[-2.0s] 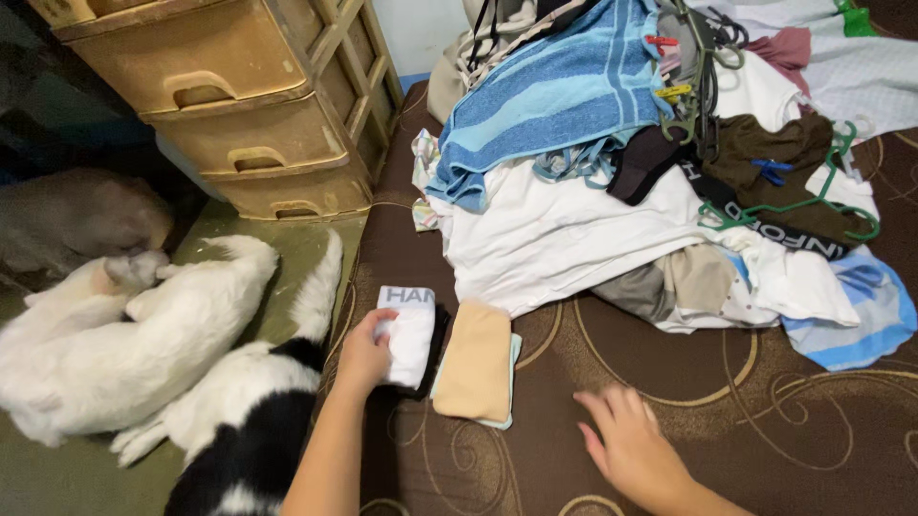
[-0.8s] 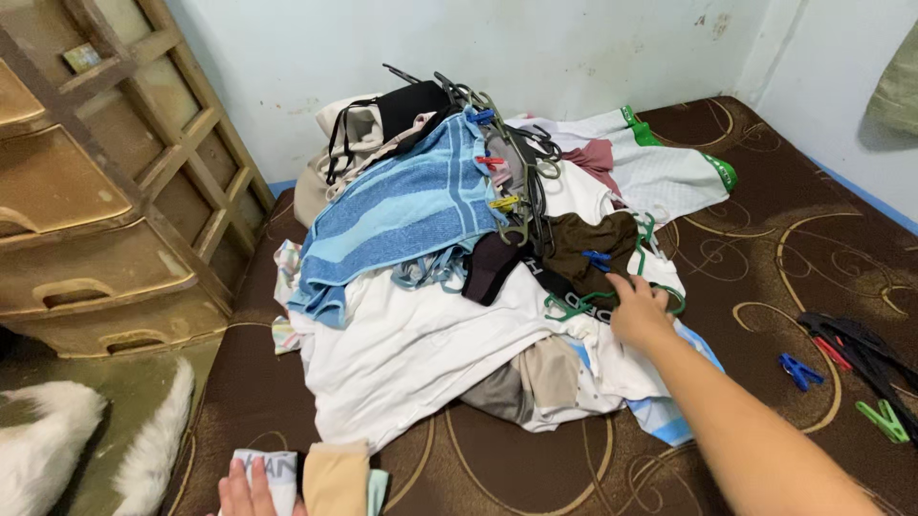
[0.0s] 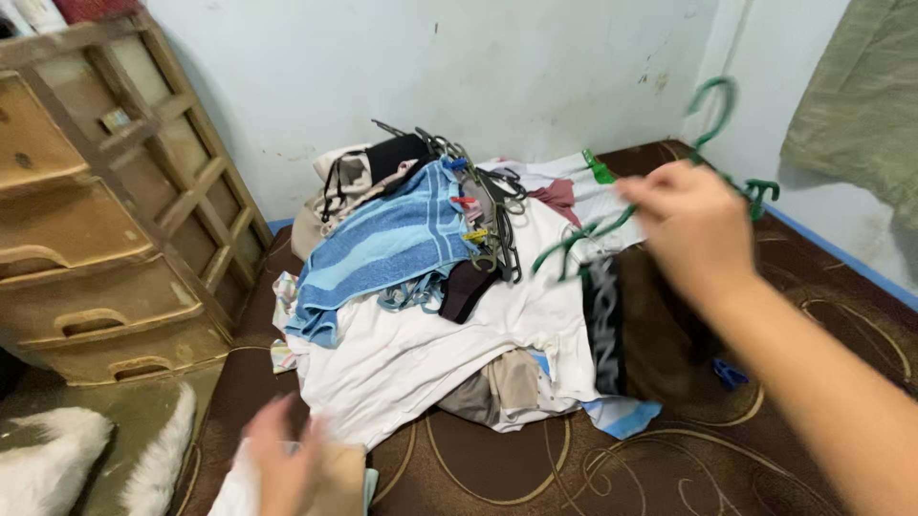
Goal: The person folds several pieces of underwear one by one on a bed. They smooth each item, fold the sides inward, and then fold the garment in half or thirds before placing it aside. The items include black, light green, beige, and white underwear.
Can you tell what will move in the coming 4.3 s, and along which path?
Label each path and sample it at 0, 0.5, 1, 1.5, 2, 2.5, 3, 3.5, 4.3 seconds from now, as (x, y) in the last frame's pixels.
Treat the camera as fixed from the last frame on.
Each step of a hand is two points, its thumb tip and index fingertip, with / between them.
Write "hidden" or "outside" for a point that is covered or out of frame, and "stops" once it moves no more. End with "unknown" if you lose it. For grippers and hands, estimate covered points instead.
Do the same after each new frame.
olive briefs with black waistband: (653, 330) (589, 503) (618, 495) outside (651, 472) (563, 463) (562, 474) (512, 396) (534, 431)
green plastic hanger: (660, 208) (530, 367) (538, 408) (592, 424) (665, 361) (875, 355) (784, 391) stops
blue clothespin: (729, 374) (605, 415) (613, 385) (917, 422) (917, 422) (917, 422) (917, 422) (917, 422) hidden
left hand: (337, 428)/(295, 399) (552, 393)/(546, 384) (550, 417)/(559, 418) (635, 446)/(634, 450) (584, 424)/(583, 388) (531, 409)/(521, 397) (532, 441)/(547, 411) (354, 408)/(360, 393) (419, 417)/(405, 409)
right hand: (639, 208)/(623, 196) (615, 367)/(617, 344) (619, 345)/(604, 342) (726, 377)/(733, 367) (699, 344)/(686, 367) (887, 336)/(872, 353) (598, 439)/(592, 382) (646, 360)/(641, 339) (682, 391)/(679, 377)

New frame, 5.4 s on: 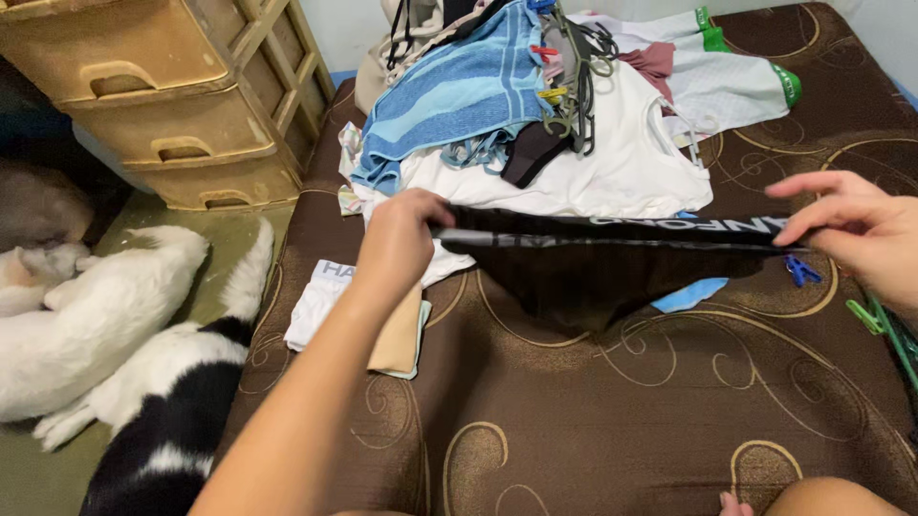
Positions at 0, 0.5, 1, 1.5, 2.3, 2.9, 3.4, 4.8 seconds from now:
olive briefs with black waistband: (602, 269) (618, 292) (576, 325) (573, 354) (573, 332) (575, 331) (579, 332) (605, 335)
left hand: (424, 227)/(441, 226) (427, 249)/(425, 230) (503, 297)/(498, 276) (534, 427)/(537, 416) (533, 318)/(534, 314) (529, 353)/(535, 317) (582, 344)/(577, 309) (506, 318)/(505, 286)
right hand: (808, 238)/(787, 235) (845, 281)/(845, 259) (647, 320)/(655, 295) (613, 444)/(609, 435) (605, 313)/(620, 288) (629, 350)/(651, 331) (597, 326)/(604, 296) (545, 346)/(544, 316)

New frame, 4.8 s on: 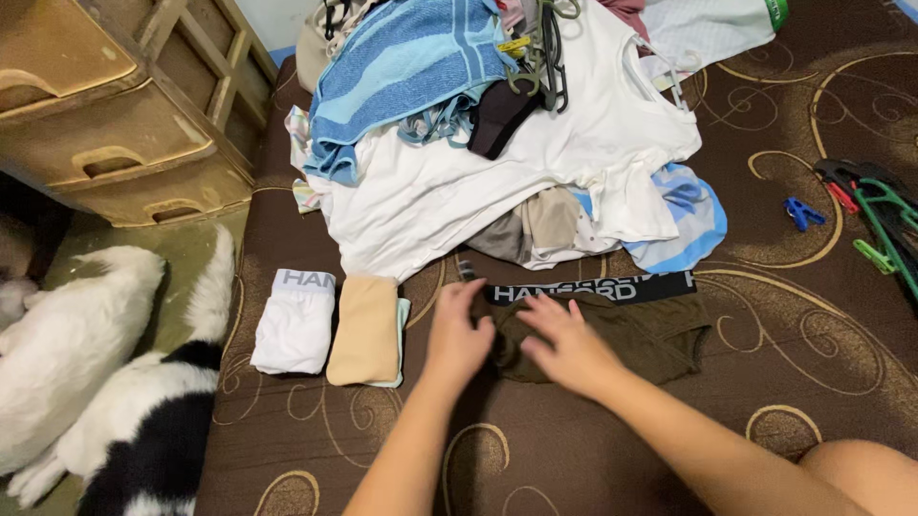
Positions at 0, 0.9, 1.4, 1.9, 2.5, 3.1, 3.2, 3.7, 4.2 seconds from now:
olive briefs with black waistband: (595, 327) (569, 326) (566, 321) (570, 326) (568, 324) (567, 327) (569, 327) (527, 319) (530, 318)
left hand: (485, 321)/(480, 285) (553, 351)/(555, 303) (564, 343)/(556, 296) (559, 334)/(564, 297) (578, 342)/(556, 293) (554, 348)/(539, 293) (559, 350)/(552, 292) (522, 285)/(526, 290) (511, 301)/(500, 314)
right hand: (531, 346)/(528, 312) (581, 315)/(596, 300) (595, 301)/(588, 294) (588, 339)/(578, 293) (596, 316)/(625, 286) (597, 320)/(632, 293) (593, 322)/(628, 301) (532, 321)/(536, 306) (542, 303)/(557, 276)

